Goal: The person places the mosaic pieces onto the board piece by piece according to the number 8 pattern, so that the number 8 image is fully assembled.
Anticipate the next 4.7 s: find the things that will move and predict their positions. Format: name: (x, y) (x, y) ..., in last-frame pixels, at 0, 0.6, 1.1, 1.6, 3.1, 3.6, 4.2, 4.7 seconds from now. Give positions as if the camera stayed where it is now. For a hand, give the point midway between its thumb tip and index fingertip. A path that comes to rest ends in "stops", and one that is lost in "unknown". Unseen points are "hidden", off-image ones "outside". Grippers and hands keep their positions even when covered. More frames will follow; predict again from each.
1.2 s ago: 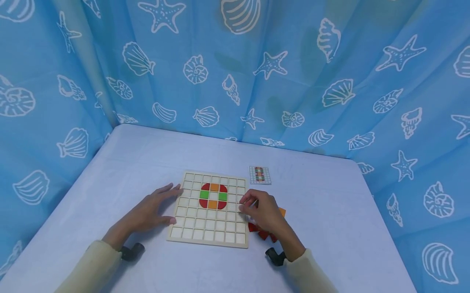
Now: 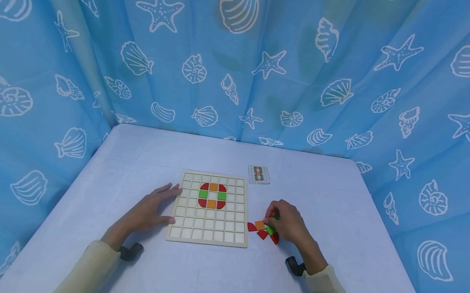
red quarter-circle tile: (267, 217) (269, 217) (260, 213) (251, 214) (205, 212) (200, 213) stops
right hand: (267, 216) (266, 217) (262, 208) (251, 210) (211, 207) (206, 208) (217, 208) (248, 208)

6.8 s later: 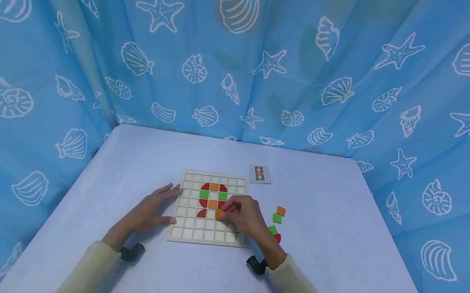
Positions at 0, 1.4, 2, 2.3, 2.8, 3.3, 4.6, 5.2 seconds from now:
red quarter-circle tile: (252, 228) (252, 228) (252, 228) (251, 226) (250, 218) (231, 214) (221, 215) (221, 215)
right hand: (225, 210) (238, 210) (253, 221) (253, 224) (251, 215) (233, 210) (243, 210) (274, 210)

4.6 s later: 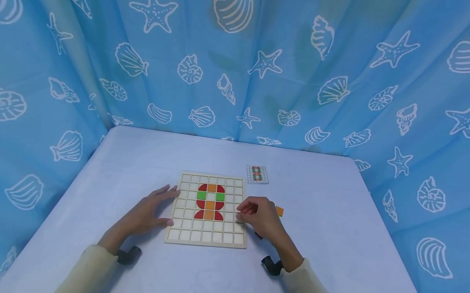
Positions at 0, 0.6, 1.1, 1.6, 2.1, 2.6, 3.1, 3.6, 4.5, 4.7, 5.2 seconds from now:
green square tile: hidden hidden (275, 218) (266, 218) (244, 213) (222, 216) (202, 223) (196, 225) stops
right hand: (241, 210) (272, 210) (275, 215) (268, 214) (247, 209) (226, 211) (205, 217) (201, 220) (226, 218) (239, 217) (264, 221)

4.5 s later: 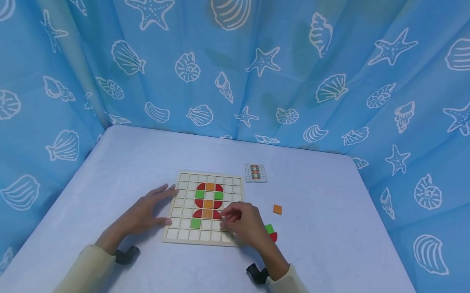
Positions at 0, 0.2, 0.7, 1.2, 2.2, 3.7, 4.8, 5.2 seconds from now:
green square tile: (269, 229) (269, 229) (269, 228) (268, 227) (250, 219) (215, 226) stops
right hand: (224, 216) (238, 216) (263, 219) (269, 223) (253, 217) (220, 221) (258, 226) (259, 230)

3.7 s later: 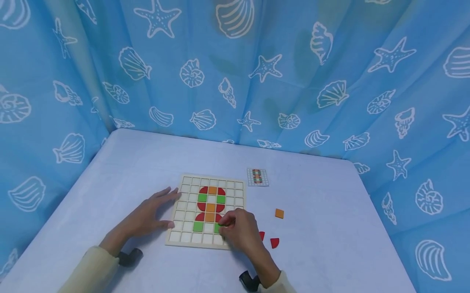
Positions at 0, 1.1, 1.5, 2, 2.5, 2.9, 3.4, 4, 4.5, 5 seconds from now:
red quarter-circle tile: (261, 235) (261, 235) (261, 235) (263, 231) (260, 222) (247, 223) (220, 231) (201, 240) (197, 238) (197, 238)
right hand: (222, 224) (260, 229) (261, 233) (263, 228) (259, 220) (249, 219) (224, 227) (207, 235) (202, 233) (207, 232)

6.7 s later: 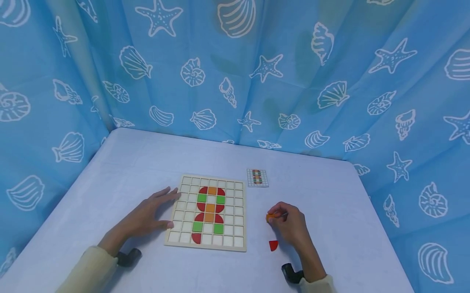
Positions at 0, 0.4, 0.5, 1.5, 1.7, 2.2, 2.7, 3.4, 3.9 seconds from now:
orange square tile: (272, 215) (248, 220) (240, 225) (206, 238) stops
right hand: (271, 214) (250, 218) (242, 220) (211, 233) (211, 235) (233, 230) (264, 233) (272, 241) unknown

